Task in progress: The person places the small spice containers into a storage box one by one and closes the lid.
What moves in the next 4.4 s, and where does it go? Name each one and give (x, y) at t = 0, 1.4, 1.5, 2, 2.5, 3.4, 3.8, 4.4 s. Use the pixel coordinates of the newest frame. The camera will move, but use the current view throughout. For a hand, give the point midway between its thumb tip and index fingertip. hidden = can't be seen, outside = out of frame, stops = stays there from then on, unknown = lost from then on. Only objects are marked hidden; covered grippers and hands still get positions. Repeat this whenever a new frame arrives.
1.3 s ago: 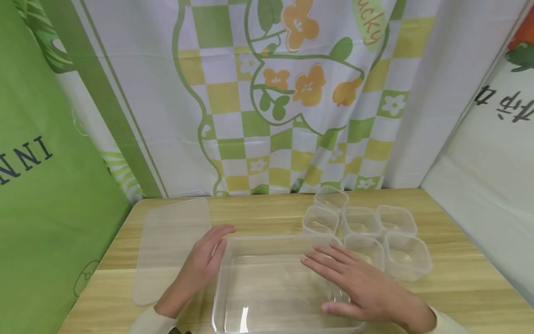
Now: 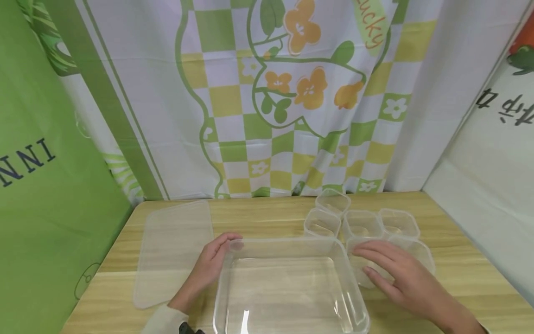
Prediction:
right hand: (362, 259) (412, 248) (411, 249) (414, 252) (412, 259) (420, 273) stops

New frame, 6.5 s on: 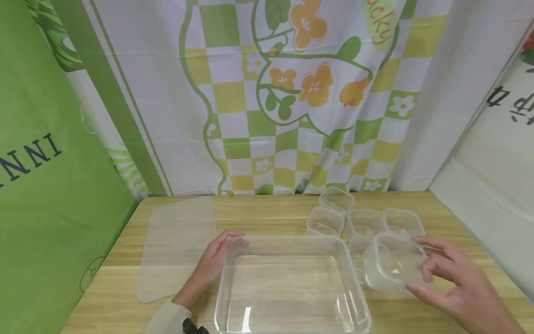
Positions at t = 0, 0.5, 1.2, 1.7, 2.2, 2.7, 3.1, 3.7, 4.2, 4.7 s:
small clear plastic container: (395, 264) (376, 274) (352, 290) (341, 300) (341, 303) stops
right hand: (418, 285) (401, 296) (370, 312) (359, 321) (357, 325) stops

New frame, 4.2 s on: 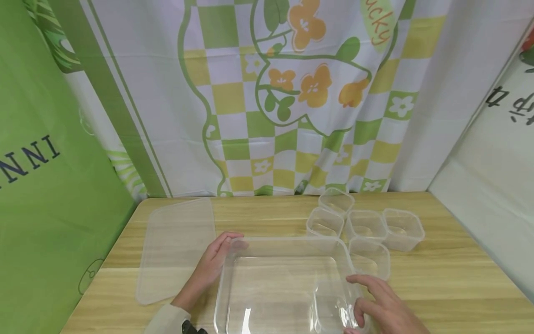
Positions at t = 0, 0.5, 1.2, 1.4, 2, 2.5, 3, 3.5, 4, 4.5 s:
right hand: (356, 329) (356, 329) (357, 306) (367, 293) (384, 279) (385, 275) (384, 278) stops

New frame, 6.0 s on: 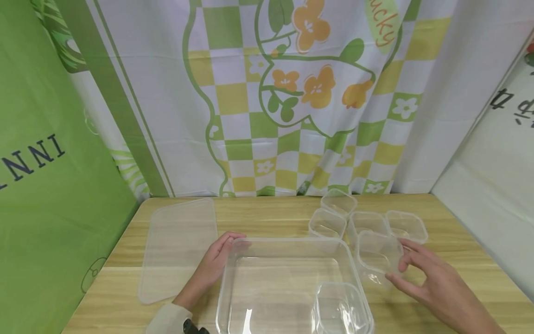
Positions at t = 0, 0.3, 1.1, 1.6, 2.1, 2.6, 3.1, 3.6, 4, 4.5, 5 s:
small clear plastic container: (379, 258) (380, 256) (382, 253) (377, 248) (363, 248) (345, 250) (340, 252) (338, 257) (336, 259) (334, 262) (333, 263)
right hand: (396, 275) (398, 272) (402, 271) (397, 265) (384, 265) (366, 265) (360, 265) (359, 269) (356, 272) (354, 276) (352, 277)

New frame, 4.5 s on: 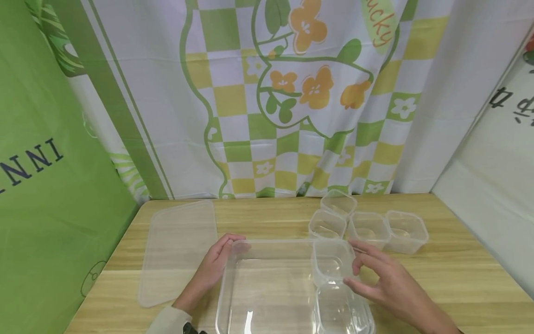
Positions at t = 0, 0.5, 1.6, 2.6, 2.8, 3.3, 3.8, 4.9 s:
right hand: (354, 277) (352, 278) (349, 280) (350, 281) (350, 281) (352, 279) (361, 263) (394, 234)

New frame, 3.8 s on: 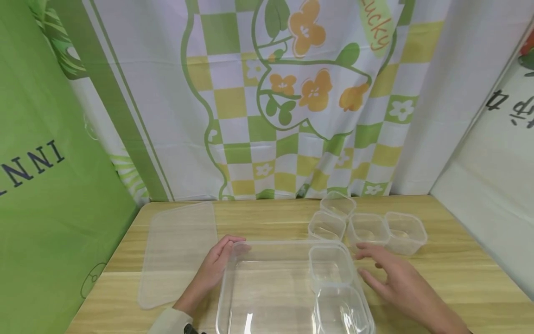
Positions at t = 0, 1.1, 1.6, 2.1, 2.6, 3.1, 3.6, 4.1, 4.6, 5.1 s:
right hand: (360, 263) (393, 235) (406, 228) (408, 231) (411, 230) (413, 232) (415, 234) (416, 238) stops

